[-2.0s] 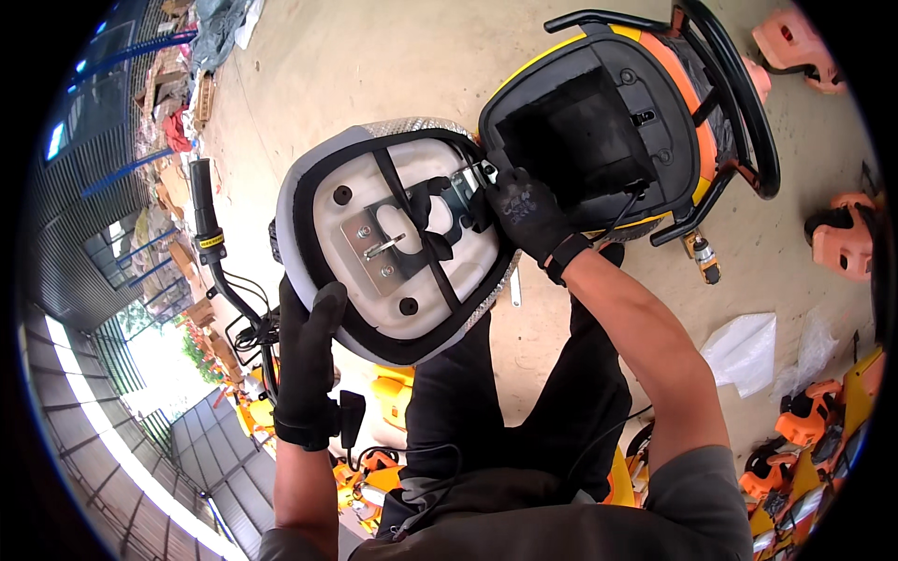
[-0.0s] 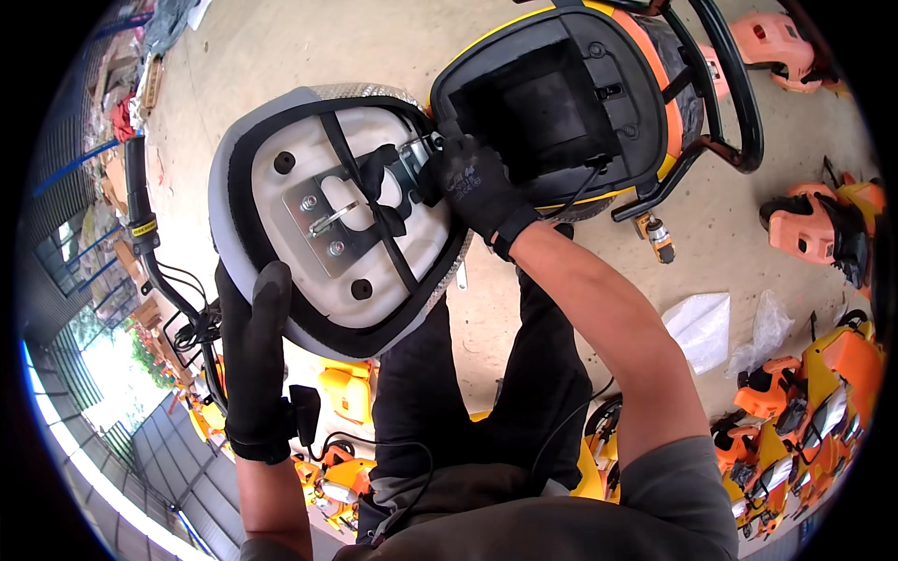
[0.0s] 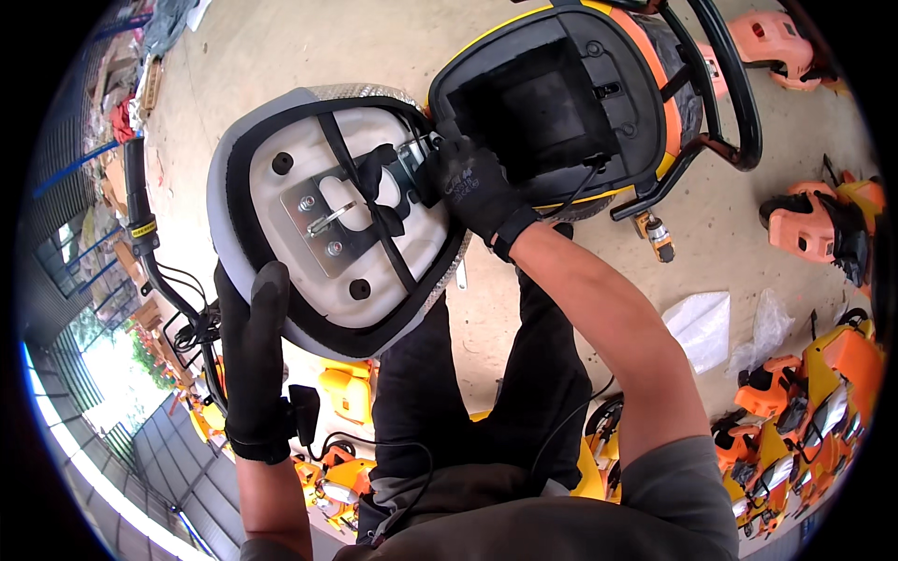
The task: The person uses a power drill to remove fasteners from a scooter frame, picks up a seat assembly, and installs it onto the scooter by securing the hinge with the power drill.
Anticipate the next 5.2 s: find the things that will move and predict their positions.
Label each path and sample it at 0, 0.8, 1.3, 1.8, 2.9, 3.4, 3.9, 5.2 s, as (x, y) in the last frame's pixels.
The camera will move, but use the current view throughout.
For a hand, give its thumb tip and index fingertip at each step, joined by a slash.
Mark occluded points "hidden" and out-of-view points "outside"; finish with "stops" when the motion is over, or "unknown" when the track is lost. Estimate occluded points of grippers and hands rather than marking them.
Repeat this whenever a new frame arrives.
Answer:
grey scooter seat assembly: (340, 220) (340, 221) (341, 221) (335, 222) (327, 220) (323, 225) (324, 226) (313, 222)
left hand: (264, 276)/(261, 240) (263, 273)/(255, 241) (263, 269)/(255, 236) (269, 275)/(254, 237) (278, 270)/(249, 230) (284, 287)/(242, 246) (300, 283)/(243, 251) (197, 320)/(165, 309)
right hand: (449, 171)/(450, 166) (444, 170)/(443, 164) (452, 170)/(454, 167) (451, 169)/(452, 165) (442, 142)/(436, 133) (447, 146)/(441, 138) (500, 231)/(504, 215) (654, 225)/(661, 218)

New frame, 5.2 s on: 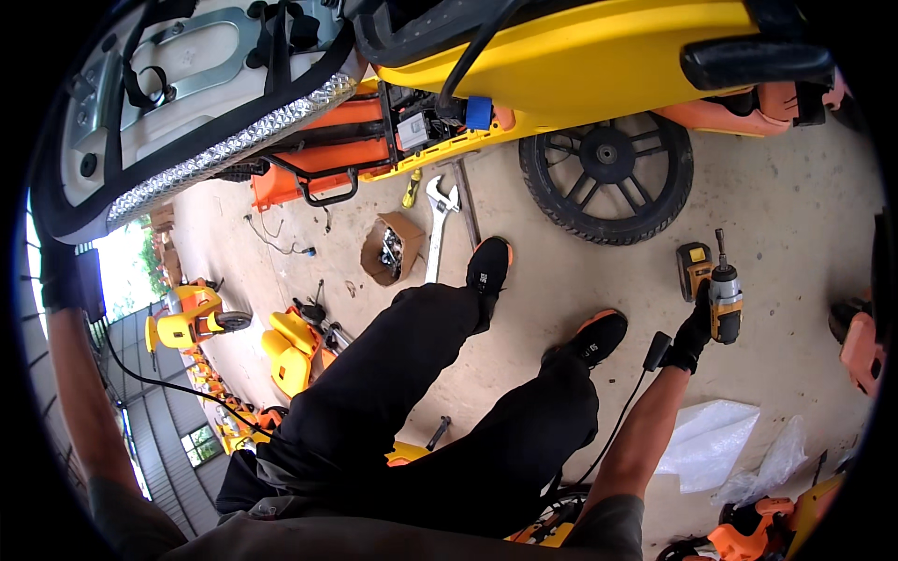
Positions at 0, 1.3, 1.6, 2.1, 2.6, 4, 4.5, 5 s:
grey scooter seat assembly: (189, 105) (171, 87) stops
yellow and black power drill: (716, 288) outside hidden (285, 1) outside outside outside outside
right hand: (705, 285)/(716, 278) (553, 545)/(581, 515) outside (285, 298)/(305, 162) (334, 66)/(400, 3) (262, 2)/outside outside (274, 8)/outside

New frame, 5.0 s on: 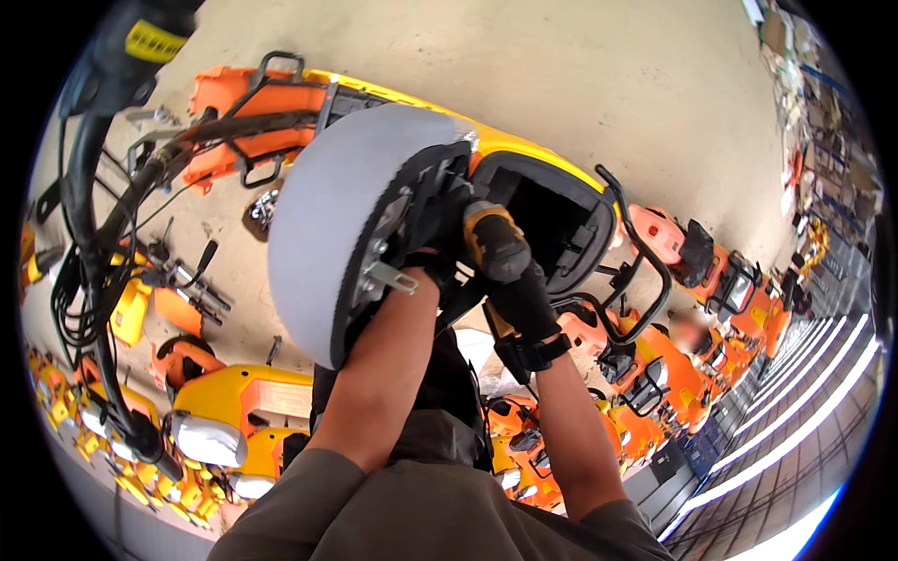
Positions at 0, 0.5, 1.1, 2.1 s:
yellow and black power drill: (495, 245) (473, 294) (491, 395) (562, 331)
left hand: (468, 190)/(474, 191) (459, 211)/(471, 217) (528, 399)/(527, 356) (570, 327)/(578, 299)
right hand: (476, 271)/(488, 246) (467, 309)/(476, 282) (488, 395)/(498, 378) (554, 333)/(569, 329)

